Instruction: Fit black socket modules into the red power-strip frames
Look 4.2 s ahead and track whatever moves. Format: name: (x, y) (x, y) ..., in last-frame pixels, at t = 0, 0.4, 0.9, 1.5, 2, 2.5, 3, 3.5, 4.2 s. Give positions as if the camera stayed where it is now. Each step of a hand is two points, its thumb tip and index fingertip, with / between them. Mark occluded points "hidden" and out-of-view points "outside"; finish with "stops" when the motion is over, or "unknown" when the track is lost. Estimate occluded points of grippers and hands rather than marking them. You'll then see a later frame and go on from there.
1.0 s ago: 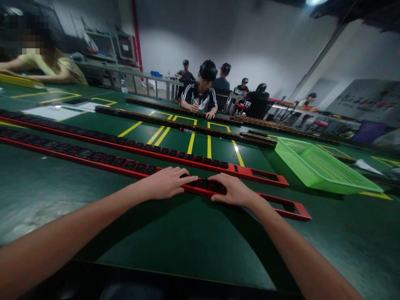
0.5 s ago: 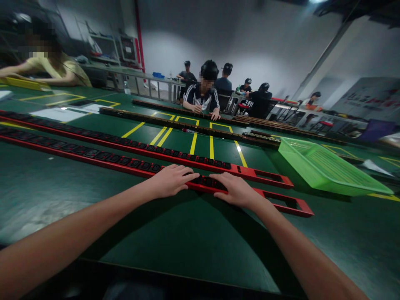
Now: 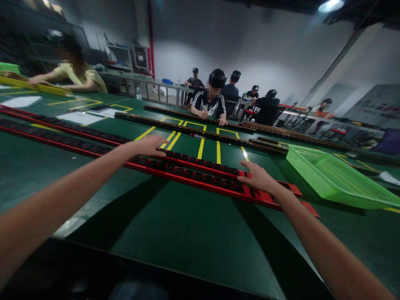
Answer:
long red power-strip frame: (147, 166) (147, 166) (147, 166) (147, 166) (147, 166) (147, 166) (147, 166) (147, 166) (166, 173)
long red power-strip frame: (164, 155) (146, 149) (134, 142) (101, 177) (115, 193) (133, 184) stops
left hand: (165, 156)/(169, 145) (141, 157)/(147, 149) (130, 148)/(136, 140) (104, 184)/(116, 169) (112, 201)/(122, 188) (127, 190)/(132, 178) (213, 214)/(213, 199) (211, 213)/(212, 195) (146, 173)/(153, 159)
right hand: (238, 177)/(238, 164) (238, 181)/(239, 175) (244, 175)/(249, 172) (289, 264)/(285, 243) (279, 259)/(274, 239) (266, 230)/(263, 215) (248, 211)/(242, 209) (251, 213)/(243, 209) (240, 202)/(239, 190)

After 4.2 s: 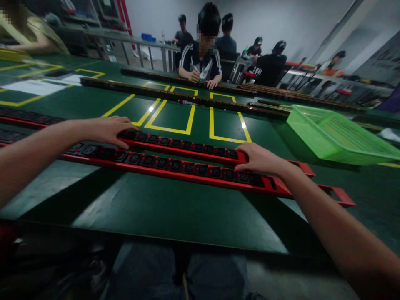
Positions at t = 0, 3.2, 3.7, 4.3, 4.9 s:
long red power-strip frame: (144, 140) (155, 114) (156, 115) (145, 113) (142, 104)
left hand: (130, 146)/(136, 130) (140, 103)/(130, 110) (139, 98)/(132, 110) (133, 89)/(131, 103) (126, 108)/(116, 98)
right hand: (236, 168)/(236, 156) (204, 122)/(210, 115) (204, 123)/(211, 116) (208, 121)/(214, 116) (235, 118)/(242, 113)

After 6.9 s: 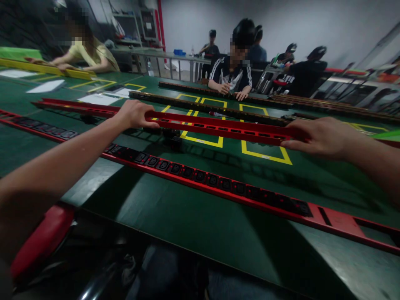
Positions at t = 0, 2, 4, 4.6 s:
long red power-strip frame: (175, 122) (149, 133) (173, 137) (173, 137)
pile of black socket modules: (168, 134) (168, 134) (201, 131) (207, 132)
right hand: (281, 142)/(286, 136) (219, 144)/(217, 145) (231, 128)/(228, 125) (268, 192)/(263, 169)

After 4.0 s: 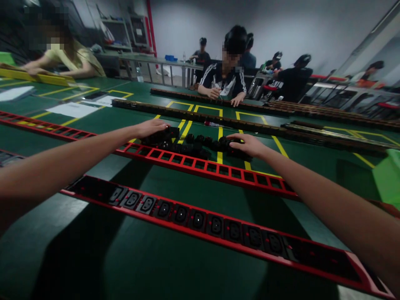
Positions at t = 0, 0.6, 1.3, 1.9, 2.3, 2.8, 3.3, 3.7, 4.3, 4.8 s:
pile of black socket modules: (195, 146) (205, 153) stops
left hand: (166, 126)/(169, 126) (173, 221)/(182, 184) (222, 246)/(220, 221) (228, 249)/(220, 220) stops
right hand: (230, 144)/(227, 139) (290, 242)/(277, 201) (285, 241)/(273, 239) (335, 272)/(298, 247) (322, 261)/(298, 246) (303, 253)/(301, 247) (302, 253)/(302, 248) (300, 251)/(302, 248) (300, 251)/(302, 248) (282, 243)/(292, 246)

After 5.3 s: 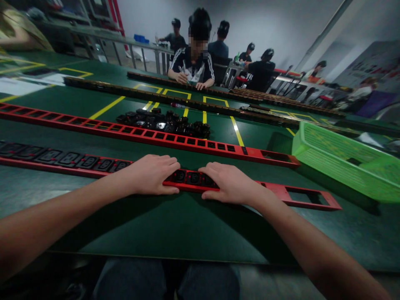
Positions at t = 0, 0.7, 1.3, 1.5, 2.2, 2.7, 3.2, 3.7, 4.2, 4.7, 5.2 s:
long red power-strip frame: (97, 165) (97, 165) (97, 165) (97, 165) (90, 162) (102, 158) stops
green plastic basket: (350, 162) (361, 164) outside (395, 162) stops
left hand: (177, 189)/(173, 174) (177, 189)/(176, 175) (178, 189)/(176, 175) (178, 188)/(176, 174) (183, 180)/(183, 160) (182, 173)/(171, 160) (181, 172)/(171, 160) (180, 174)/(171, 161) stops
right hand: (202, 199)/(199, 174) (364, 172)/(364, 183) (334, 157)/(336, 160) (363, 182)/(373, 176) (194, 186)/(197, 167) (231, 157)/(229, 163) (244, 170)/(240, 169) (246, 174)/(241, 172) (244, 172)/(238, 170) (237, 171)/(235, 171) (225, 169)/(229, 172)

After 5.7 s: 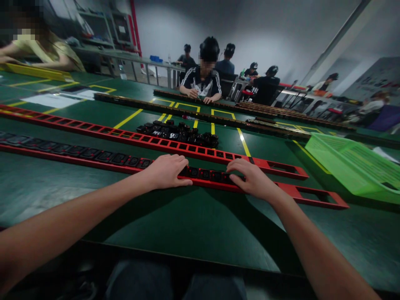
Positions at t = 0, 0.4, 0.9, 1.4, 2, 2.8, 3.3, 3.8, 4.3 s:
right hand: (230, 175)/(226, 175) (224, 182)/(224, 180) (224, 189)/(222, 179) (224, 190)/(223, 179) (228, 187)/(224, 173) (223, 188)/(219, 177) (224, 189)/(219, 177) (230, 190)/(227, 181) (224, 190)/(216, 178)

